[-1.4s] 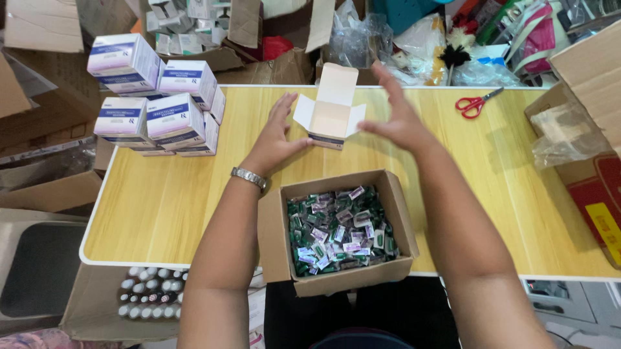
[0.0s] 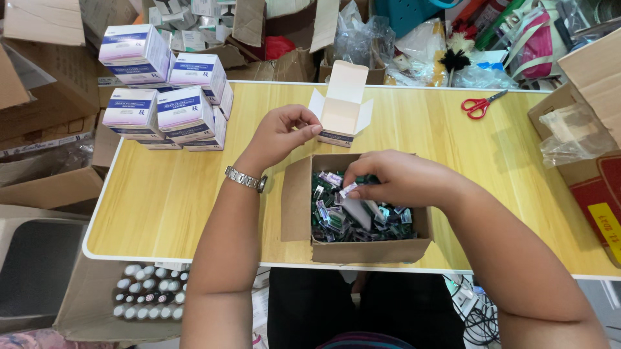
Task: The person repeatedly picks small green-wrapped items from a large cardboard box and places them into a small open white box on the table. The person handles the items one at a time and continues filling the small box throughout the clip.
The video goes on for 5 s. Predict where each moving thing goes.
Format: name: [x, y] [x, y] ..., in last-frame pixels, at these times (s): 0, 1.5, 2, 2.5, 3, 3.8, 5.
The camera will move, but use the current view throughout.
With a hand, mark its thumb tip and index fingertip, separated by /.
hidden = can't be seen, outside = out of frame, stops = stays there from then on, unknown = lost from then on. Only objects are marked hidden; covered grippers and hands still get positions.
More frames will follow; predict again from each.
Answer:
small white open box: [340, 116] [341, 114] [340, 115] [338, 115] [333, 119] [328, 111] [324, 103]
folded white paper leaflet: [359, 211] [363, 218] [363, 211] [359, 68] [336, 105] [329, 119] [334, 88]
left hand: [318, 130]/[316, 130] [321, 123]/[323, 118] [326, 129]/[328, 122] [316, 126]/[318, 101] [332, 137]/[320, 134] [332, 143]/[318, 136] [333, 136]/[313, 132]
right hand: [351, 199]/[345, 189] [353, 210]/[347, 198] [363, 216]/[359, 198] [380, 74]/[390, 74] [346, 97]/[358, 99] [340, 114]/[343, 112] [336, 103]/[347, 99]

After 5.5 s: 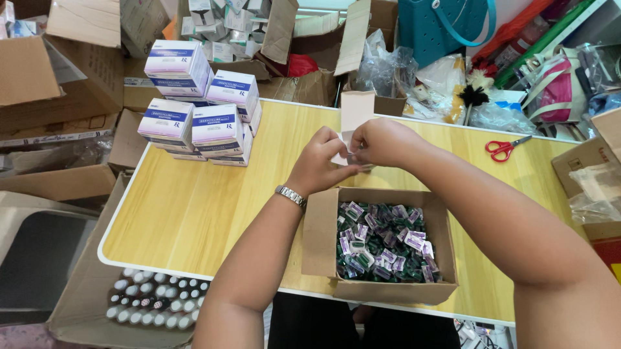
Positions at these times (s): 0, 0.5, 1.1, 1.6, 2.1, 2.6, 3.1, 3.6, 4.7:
handful of green packets: hidden hidden hidden [384, 209] [398, 195] [406, 178] [409, 176] [390, 138] [347, 157]
left hand: [358, 172]/[343, 157] [359, 177]/[341, 154] [353, 168]/[342, 150] [345, 146]/[339, 145] [347, 163]/[348, 153] [398, 198]/[402, 176] [376, 152]/[377, 142] [359, 172]/[357, 170] [365, 232]/[368, 235]
right hand: [354, 158]/[356, 154] [352, 153]/[353, 152] [352, 130]/[351, 134] [377, 217]/[368, 222] [398, 184]/[386, 185] [413, 151]/[387, 145] [413, 155]/[398, 150] [389, 124]/[393, 110] [345, 105]/[361, 115]

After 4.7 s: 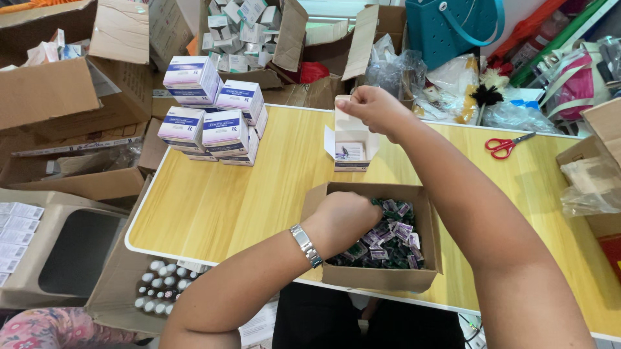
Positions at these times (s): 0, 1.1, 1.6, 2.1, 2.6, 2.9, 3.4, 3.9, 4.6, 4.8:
handful of green packets: hidden hidden [385, 196] [377, 149] [362, 129] [360, 122] hidden hidden hidden hidden
left hand: [359, 220]/[362, 224] [358, 133]/[349, 132] [340, 205]/[337, 209] [350, 229]/[351, 231] [349, 228]/[355, 228] [353, 203]/[360, 202] [335, 158]/[335, 151] [348, 119]/[349, 108] [351, 228]/[352, 226] [350, 217]/[349, 221]
right hand: [339, 103]/[357, 112] [381, 250]/[351, 217] [377, 198]/[373, 195] [369, 146]/[369, 147] [357, 129]/[356, 129] [353, 123]/[353, 123] [344, 120]/[350, 106] [384, 132]/[379, 127] [378, 212]/[372, 205] [382, 198]/[381, 197]

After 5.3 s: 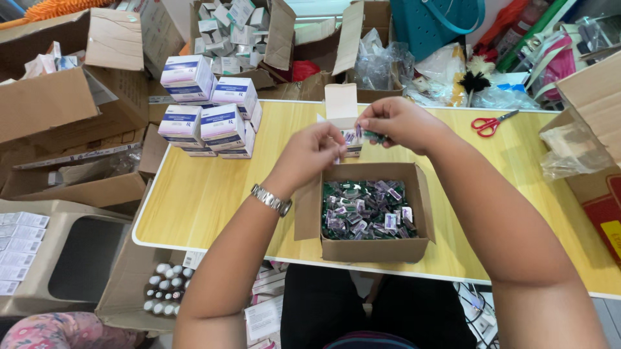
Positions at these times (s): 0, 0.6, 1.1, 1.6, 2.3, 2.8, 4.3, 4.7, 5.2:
handful of green packets: [371, 135] [356, 114] [354, 114] [359, 112] [358, 115] [361, 108] hidden hidden hidden
left hand: [346, 151]/[341, 148] [329, 121]/[328, 114] [344, 112]/[338, 116] [351, 112]/[343, 100] [345, 119]/[342, 116] [355, 121]/[349, 118] [336, 118]/[337, 111] [336, 119]/[336, 112] [333, 147]/[328, 145]
right hand: [362, 124]/[360, 129] [348, 106]/[349, 110] [346, 105]/[346, 108] [348, 100]/[353, 103] [348, 101]/[353, 105] [351, 93]/[353, 95] [345, 105]/[341, 100] [342, 108]/[342, 103] [346, 108]/[340, 105]

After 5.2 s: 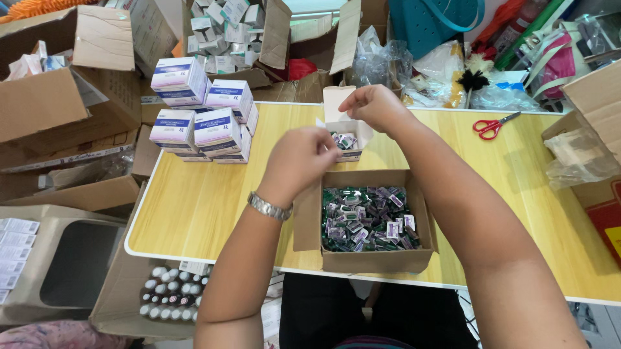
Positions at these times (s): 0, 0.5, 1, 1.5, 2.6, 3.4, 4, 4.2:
handful of green packets: hidden hidden [356, 189] [355, 192] [321, 110] [295, 97] [324, 108] [327, 109]
handful of green packets: hidden hidden [376, 195] [396, 181] [356, 113] hidden hidden hidden
left hand: [336, 153]/[331, 152] [352, 210]/[352, 211] [350, 197]/[355, 192] [360, 177]/[367, 182] [328, 111]/[330, 106] [314, 100]/[311, 92] [332, 107]/[331, 102] [335, 110]/[333, 106]
right hand: [349, 111]/[343, 107] [385, 234]/[379, 209] [375, 202]/[370, 197] [391, 169]/[381, 172] [351, 106]/[350, 103] [359, 111]/[362, 109] [363, 105]/[365, 94] [355, 113]/[350, 104]

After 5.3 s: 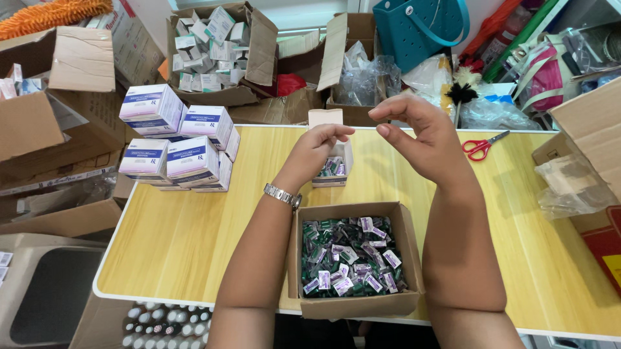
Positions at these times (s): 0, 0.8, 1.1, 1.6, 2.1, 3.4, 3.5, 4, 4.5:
handful of green packets: hidden hidden hidden [366, 234] [376, 218] [337, 140] [337, 137] [333, 141] hidden
handful of green packets: hidden hidden hidden [343, 245] [335, 239] [300, 204] [308, 199] [314, 187] [312, 185]
left hand: [333, 141]/[349, 133] [335, 160]/[339, 149] [329, 275]/[326, 268] [338, 243]/[340, 241] [334, 220]/[335, 221] [295, 195]/[299, 201] [301, 191]/[305, 196] [306, 184]/[309, 190] [305, 181]/[308, 186]
right hand: [380, 129]/[376, 117] [376, 179]/[371, 169] [363, 286]/[345, 262] [368, 232]/[368, 230] [369, 206]/[367, 211] [331, 139]/[327, 128] [332, 135]/[326, 125] [335, 141]/[327, 138] [332, 133]/[335, 123]

